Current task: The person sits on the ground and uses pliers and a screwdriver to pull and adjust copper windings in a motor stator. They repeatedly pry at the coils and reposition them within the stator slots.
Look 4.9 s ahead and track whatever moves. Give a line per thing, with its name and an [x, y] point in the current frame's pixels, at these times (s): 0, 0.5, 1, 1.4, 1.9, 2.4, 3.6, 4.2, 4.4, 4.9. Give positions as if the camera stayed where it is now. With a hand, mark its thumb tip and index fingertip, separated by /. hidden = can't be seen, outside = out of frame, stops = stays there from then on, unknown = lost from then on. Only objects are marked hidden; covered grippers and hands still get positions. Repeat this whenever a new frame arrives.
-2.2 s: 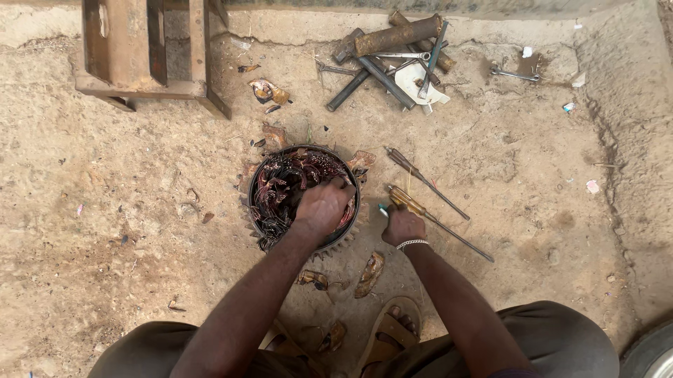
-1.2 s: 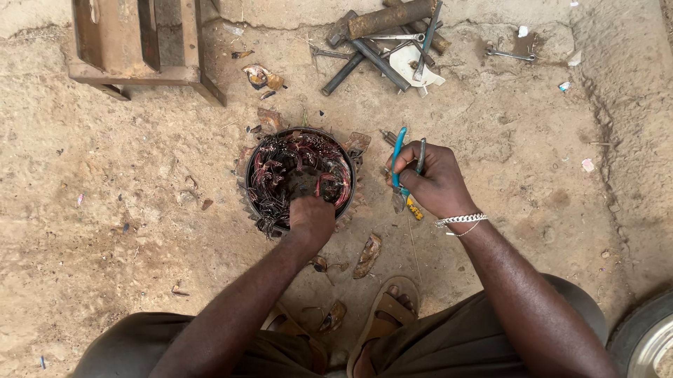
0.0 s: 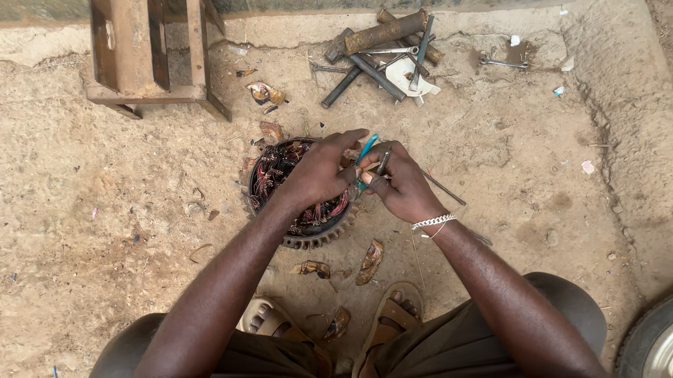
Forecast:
teal-handled pliers: [366, 168] [359, 181] [356, 191] [352, 195] [338, 187] [343, 145] [327, 150] [325, 153] [327, 147] [326, 140]
motor stator with copper windings: [301, 191] [301, 191] [301, 191] [301, 191] [301, 191] [301, 191] [301, 191] [301, 191] [301, 191] [285, 189]
left hand: [354, 173]/[364, 137] [355, 134]/[355, 124] [354, 148]/[361, 128] [351, 152]/[360, 135] [341, 151]/[350, 134] [360, 213]/[340, 131] [348, 204]/[326, 133] [337, 207]/[318, 120] [356, 200]/[320, 116] [353, 180]/[326, 124]
right hand: [366, 176]/[368, 167] [365, 191]/[371, 191] [361, 209]/[368, 208] [360, 210]/[366, 208] [349, 203]/[348, 199] [340, 163]/[347, 139] [326, 172]/[324, 142] [324, 171]/[339, 128] [323, 161]/[331, 129] [332, 147]/[337, 134]

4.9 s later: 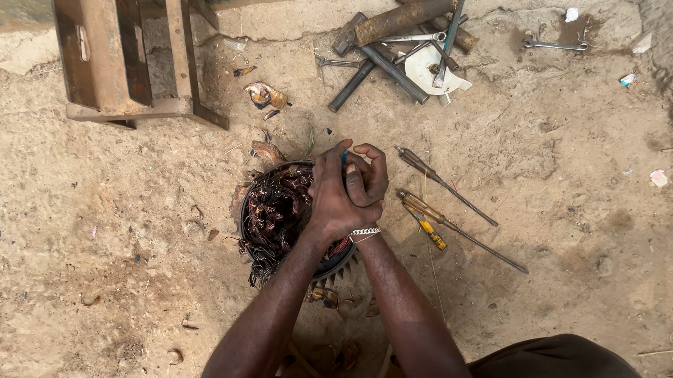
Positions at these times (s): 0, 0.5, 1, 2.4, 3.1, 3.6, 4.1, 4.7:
teal-handled pliers: [345, 160] [347, 163] [341, 172] [416, 215] [405, 253] stops
long screwdriver with amber handle: [459, 230] [459, 230] [459, 230] [459, 230] [459, 225] [456, 220] [456, 220] [481, 241]
motor stator with copper windings: [298, 223] [301, 224] [303, 220] [303, 220] [307, 211] [308, 217] [296, 220] [290, 243]
left hand: [376, 206]/[345, 140] [380, 192]/[345, 154] [375, 240]/[330, 138] [316, 224]/[330, 195] [325, 215]/[318, 203] [299, 296]/[299, 273] [296, 292]/[305, 268] [264, 276]/[269, 245]
right hand: [353, 166]/[359, 149] [364, 155]/[368, 163] [340, 169]/[350, 170] [420, 167]/[420, 166] [412, 209]/[423, 194] [411, 203]/[419, 192] [397, 219]/[402, 198] [436, 215]/[442, 201]

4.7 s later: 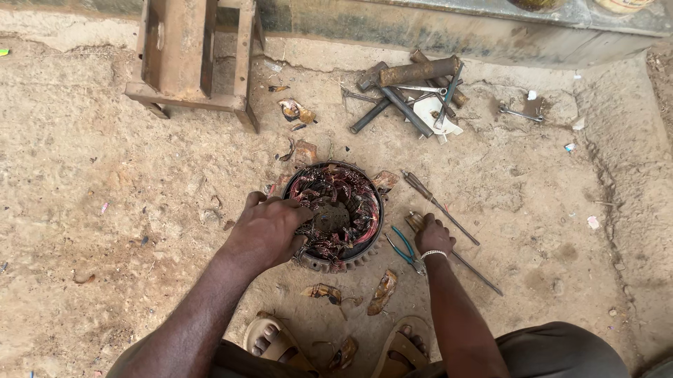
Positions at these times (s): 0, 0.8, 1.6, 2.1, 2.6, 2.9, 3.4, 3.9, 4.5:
long screwdriver with amber handle: [455, 254] [402, 245] [306, 241] [350, 245] [341, 252] [659, 263] [598, 242] [484, 225] [515, 248]
motor stator with copper windings: [332, 214] [327, 224] [343, 214] [343, 214] [343, 214] [343, 214] [343, 214] [343, 214] [351, 220]
left hand: [303, 243]/[307, 220] [295, 231]/[295, 203] [262, 221]/[256, 194] [257, 199]/[247, 176] [239, 162]/[227, 140] [155, 140]/[137, 126] [173, 145]/[159, 130] [253, 161]/[249, 145] [358, 199]/[360, 190]
right hand: [421, 228]/[426, 218] [411, 265]/[398, 262] [333, 270]/[321, 293] [358, 266]/[349, 281] [355, 272]/[344, 285] [606, 255]/[581, 254] [554, 262]/[535, 273] [478, 265]/[464, 285] [517, 264]/[505, 278]

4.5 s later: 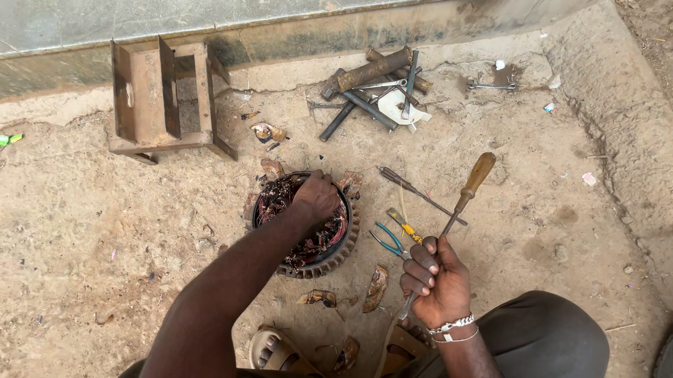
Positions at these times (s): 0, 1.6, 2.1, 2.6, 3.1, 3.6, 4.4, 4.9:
long screwdriver with amber handle: [451, 223] [543, 219] [534, 169] [526, 127] [379, 197] [331, 241] [410, 224] [329, 244]
left hand: [312, 203]/[313, 194] [49, 212]/outside [88, 225]/[22, 195] [56, 248]/outside [87, 230]/[29, 192] [149, 213]/[99, 177] [157, 223]/[106, 187] [200, 202]/[161, 165]
right hand: [448, 236]/[437, 251] [465, 210]/[447, 228] [579, 147]/[551, 175] [547, 180]/[537, 203] [418, 234]/[425, 257] [372, 258]/[381, 276] [458, 255]/[471, 276] [361, 271]/[373, 291]

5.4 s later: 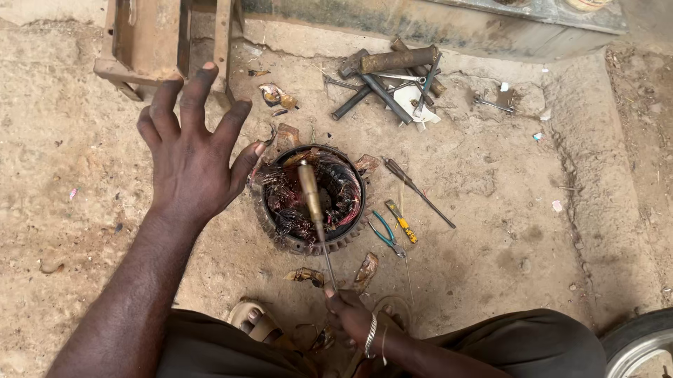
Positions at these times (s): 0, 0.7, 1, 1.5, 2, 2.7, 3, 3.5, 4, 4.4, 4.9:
long screwdriver with amber handle: [323, 244] [459, 212] [439, 219] [421, 194] [446, 222] [458, 258] [445, 256] [434, 286] [445, 264] [427, 275] [387, 284]
left hand: [258, 146]/[238, 105] [280, 184]/[275, 145] [281, 187]/[277, 151] [280, 193]/[279, 153] [272, 201]/[276, 159] [301, 211]/[307, 160] [272, 215]/[276, 167] [291, 218]/[298, 172] [295, 215]/[301, 170] [314, 211]/[325, 167] [313, 219]/[323, 174]
right hand: [330, 271]/[339, 296] [557, 183]/[514, 194] [537, 199]/[496, 205] [486, 154]/[479, 152] [533, 222]/[516, 225] [517, 271]/[504, 264] [505, 284]/[498, 275] [484, 326]/[480, 316] [501, 304]/[494, 290] [465, 316]/[457, 296] [397, 337]/[396, 313]

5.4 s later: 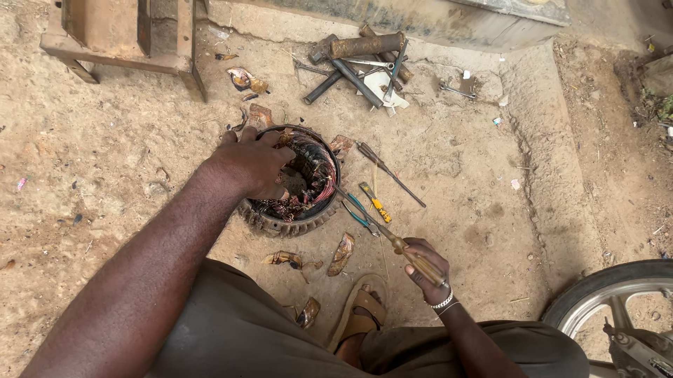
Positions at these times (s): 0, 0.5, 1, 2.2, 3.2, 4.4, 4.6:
long screwdriver with amber handle: [387, 233] [406, 179] [362, 198] [291, 183] [406, 182] [391, 190] [391, 190]
left hand: [280, 198]/[290, 154] [272, 200]/[276, 154] [252, 133]/[229, 116] [218, 158]/[224, 158] [223, 181]/[218, 173] [203, 162]/[202, 159] [156, 150]/[148, 141]
right hand: [398, 271]/[395, 255] [429, 184]/[433, 181] [426, 199]/[413, 203] [273, 219]/[295, 224] [360, 158]/[373, 150] [368, 194]/[359, 196] [348, 229]/[350, 214]

